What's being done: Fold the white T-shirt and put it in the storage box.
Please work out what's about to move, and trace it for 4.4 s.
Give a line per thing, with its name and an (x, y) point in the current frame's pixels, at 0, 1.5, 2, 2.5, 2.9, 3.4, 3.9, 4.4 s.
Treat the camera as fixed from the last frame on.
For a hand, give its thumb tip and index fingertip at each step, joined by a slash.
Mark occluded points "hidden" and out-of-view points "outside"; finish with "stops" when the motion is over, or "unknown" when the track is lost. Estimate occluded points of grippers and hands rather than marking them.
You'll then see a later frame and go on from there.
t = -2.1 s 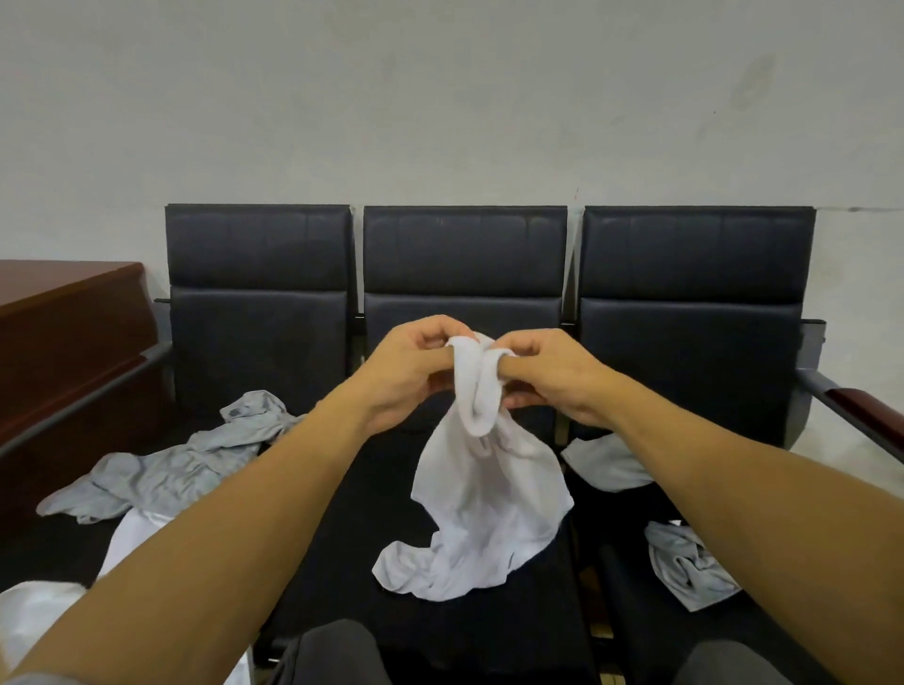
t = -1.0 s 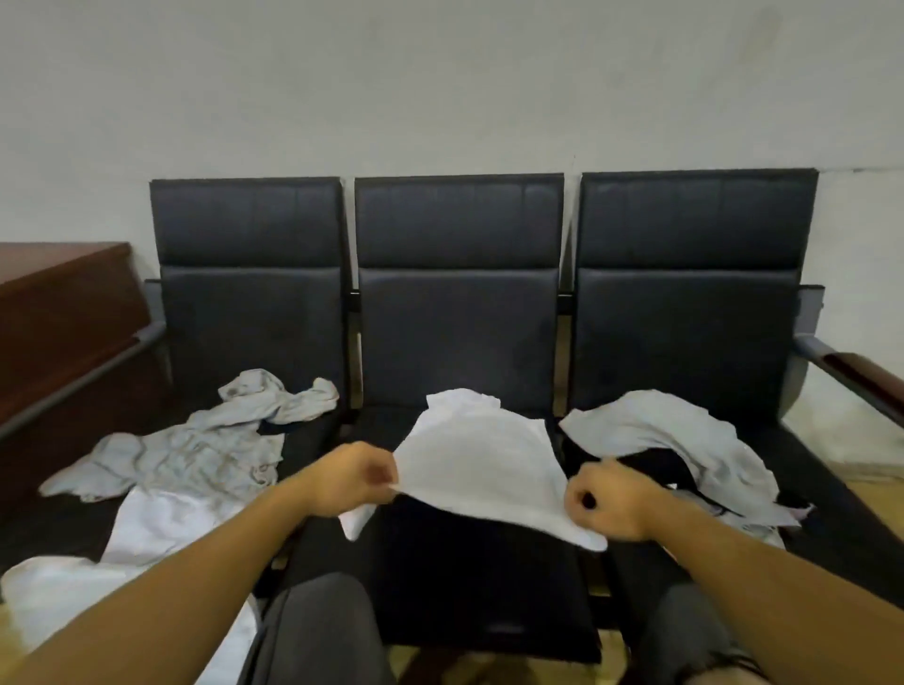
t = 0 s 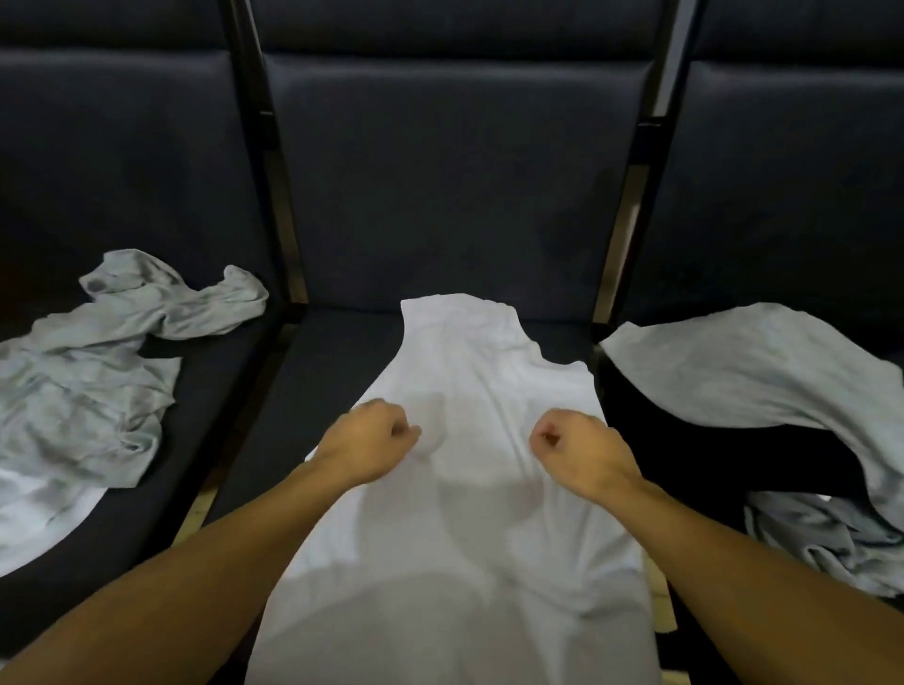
white sleeveless T-shirt: (463, 494) (460, 547) (458, 539) (449, 529) (451, 532) (467, 532) (471, 536) (465, 543)
left hand: (415, 425)/(397, 445) (395, 516)/(388, 468) (366, 408)/(381, 402) (295, 371)/(287, 363) (451, 525)/(410, 521) (452, 557)/(425, 546) (410, 552)/(404, 545) (376, 581)/(375, 581)
right hand: (539, 434)/(539, 443) (551, 506)/(536, 452) (548, 472)/(524, 480) (542, 472)/(519, 477) (498, 476)/(499, 453) (555, 555)/(582, 562) (544, 550)/(550, 560) (577, 548)/(563, 535)

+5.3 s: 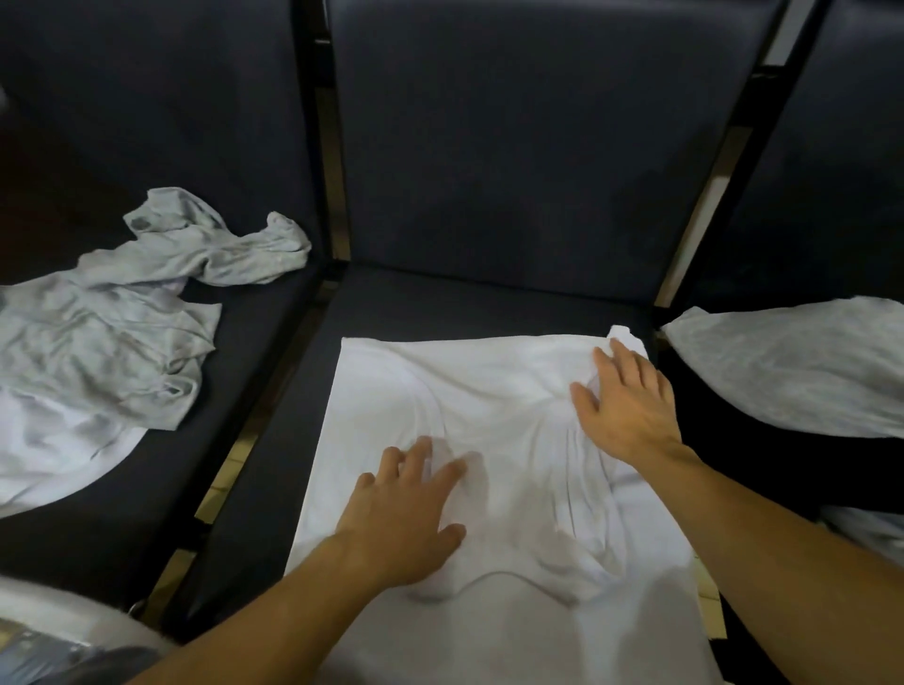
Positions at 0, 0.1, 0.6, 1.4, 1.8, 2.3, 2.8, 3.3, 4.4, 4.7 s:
white sleeveless T-shirt: (494, 501) (497, 504) (496, 518) (545, 466) (504, 489) (498, 485) (503, 488) (502, 492) (494, 486) (494, 485)
left hand: (466, 521)/(464, 453) (466, 514)/(459, 449) (342, 511)/(306, 503) (495, 500)/(480, 449) (412, 607)/(422, 512) (385, 550)/(366, 538) (362, 501)/(361, 517) (353, 479)/(350, 511) (353, 422)/(354, 450) (359, 423)/(364, 455)
right hand: (579, 383)/(600, 349) (581, 395)/(604, 356) (519, 625)/(515, 555) (566, 619)/(532, 546) (534, 557)/(528, 494) (524, 553)/(528, 542) (512, 551)/(519, 527) (560, 480)/(546, 481) (581, 490)/(593, 487) (557, 494)/(598, 487)

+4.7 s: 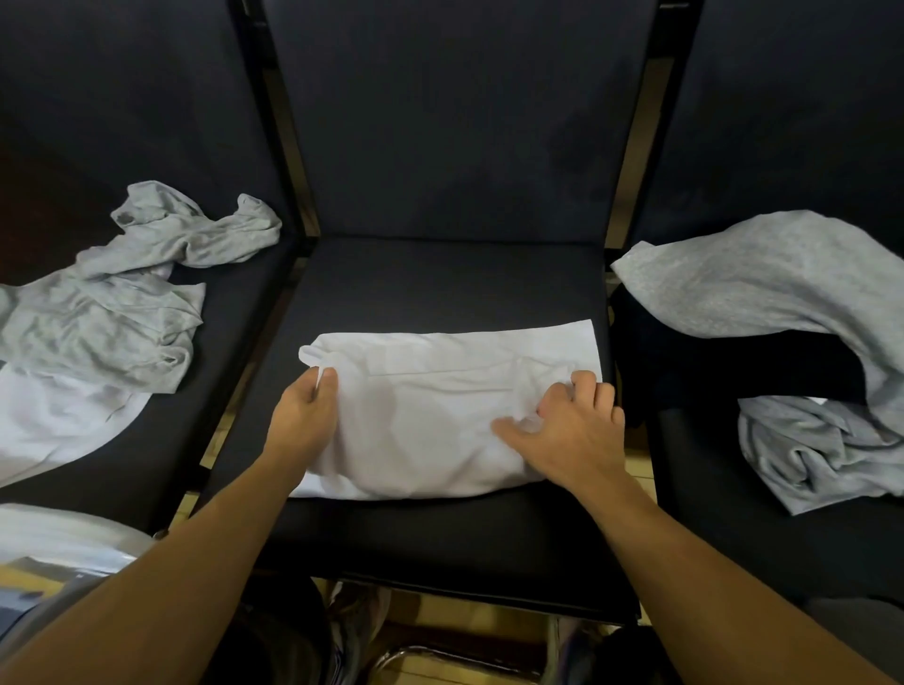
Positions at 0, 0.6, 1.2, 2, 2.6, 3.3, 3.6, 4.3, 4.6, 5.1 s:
white sleeveless T-shirt: (449, 412) (454, 403) (462, 398) (456, 393) (419, 384) (405, 382) (462, 380) (455, 393) (455, 411) (422, 390)
left hand: (325, 368)/(335, 397) (311, 331)/(317, 364) (335, 338)/(310, 321) (462, 476)/(430, 405) (469, 484)/(421, 405) (463, 481)/(438, 420) (401, 421)/(370, 402) (395, 365)/(362, 329) (398, 396)/(415, 366) (283, 477)/(305, 354)
right hand: (504, 414)/(545, 408) (607, 332)/(606, 336) (579, 306)/(587, 293) (553, 401)/(578, 358) (461, 333)/(447, 314) (399, 399)/(393, 373) (463, 400)/(466, 405) (493, 398)/(510, 340) (487, 408)/(474, 385) (457, 459)/(463, 333)

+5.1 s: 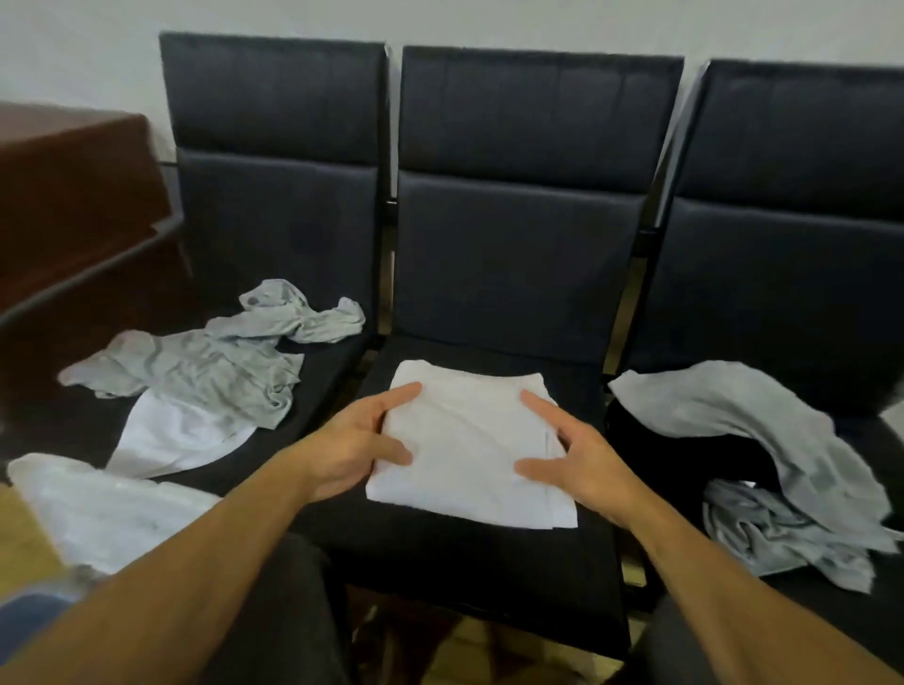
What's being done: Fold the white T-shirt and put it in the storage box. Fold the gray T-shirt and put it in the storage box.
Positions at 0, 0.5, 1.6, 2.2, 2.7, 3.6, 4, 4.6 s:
white sleeveless T-shirt: (473, 445) (293, 419) outside outside outside hidden hidden hidden
gray sleeveless T-shirt: (198, 373) (198, 373) (198, 373) (198, 373) (198, 373) (237, 320) (237, 320) (217, 237)
crumpled white garment: (172, 435) (172, 435) (172, 435) (172, 435) (172, 435) (192, 363) (178, 366) (184, 385)
left hand: (409, 466)/(425, 396) (165, 515)/(160, 382) outside outside (59, 438)/(83, 430) (173, 304)/(179, 299) (139, 303)/(155, 296) outside
right hand: (516, 470)/(522, 396) (361, 462)/(334, 326) (121, 684)/(59, 664) outside (73, 415)/(83, 424) (182, 265)/(203, 284) (200, 228)/(215, 257) outside

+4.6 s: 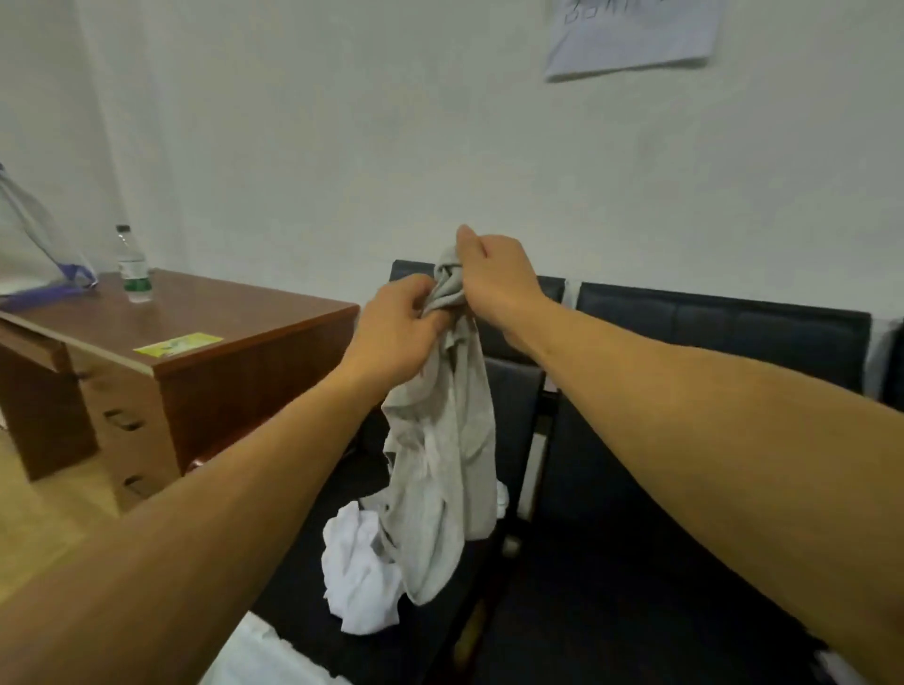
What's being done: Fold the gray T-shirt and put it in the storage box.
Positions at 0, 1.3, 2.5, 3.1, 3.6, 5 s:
gray sleeveless T-shirt: (441, 438) (845, 623) (765, 677) outside outside outside
left hand: (450, 303)/(448, 311) outside (767, 681)/(743, 670) outside outside (681, 614)/(721, 605)
right hand: (466, 225)/(452, 276) outside outside outside outside outside

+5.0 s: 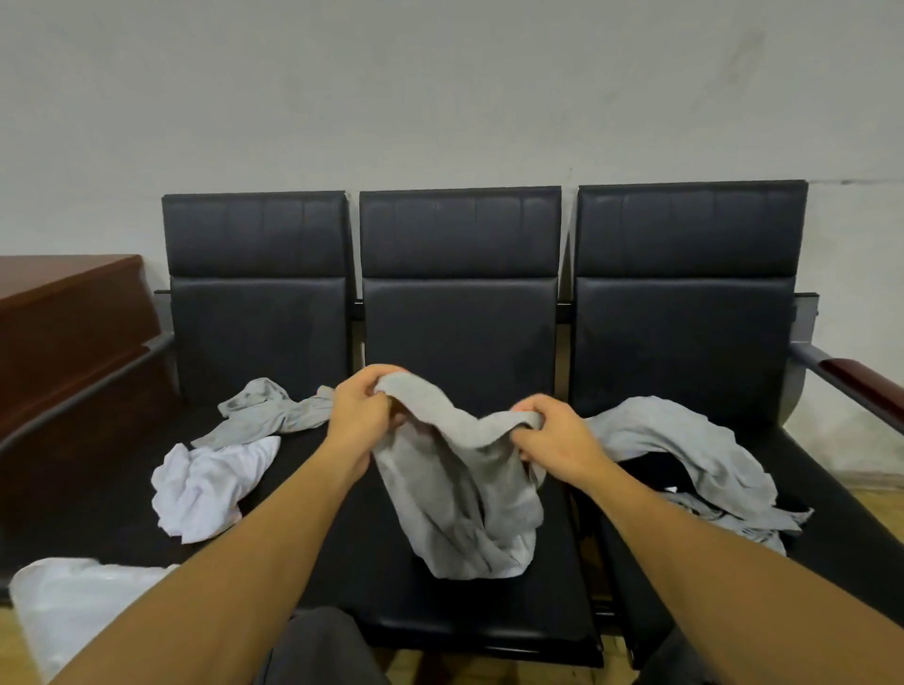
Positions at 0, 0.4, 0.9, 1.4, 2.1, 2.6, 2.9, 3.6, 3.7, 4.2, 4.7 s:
gray sleeveless T-shirt: (463, 480) (487, 452) (462, 371) (461, 402) (474, 530) (474, 511) (469, 504) (470, 470) (467, 479) (476, 546) (468, 523)
left hand: (393, 398)/(412, 382) (441, 348)/(452, 340) (359, 278)/(369, 272) (348, 388)/(361, 390) (419, 575)/(417, 550) (429, 468)/(424, 476) (436, 429)/(424, 427) (429, 389)/(430, 390) (433, 409)/(433, 409) (435, 545)/(428, 501) (445, 489)/(434, 487)
right hand: (518, 429)/(513, 424) (489, 363)/(480, 353) (580, 264)/(560, 257) (604, 395)/(590, 389) (531, 572)/(521, 541) (508, 482)/(517, 486) (481, 431)/(491, 422) (500, 391)/(495, 381) (512, 422)/(504, 414) (521, 532)/(515, 496) (489, 479)/(501, 482)

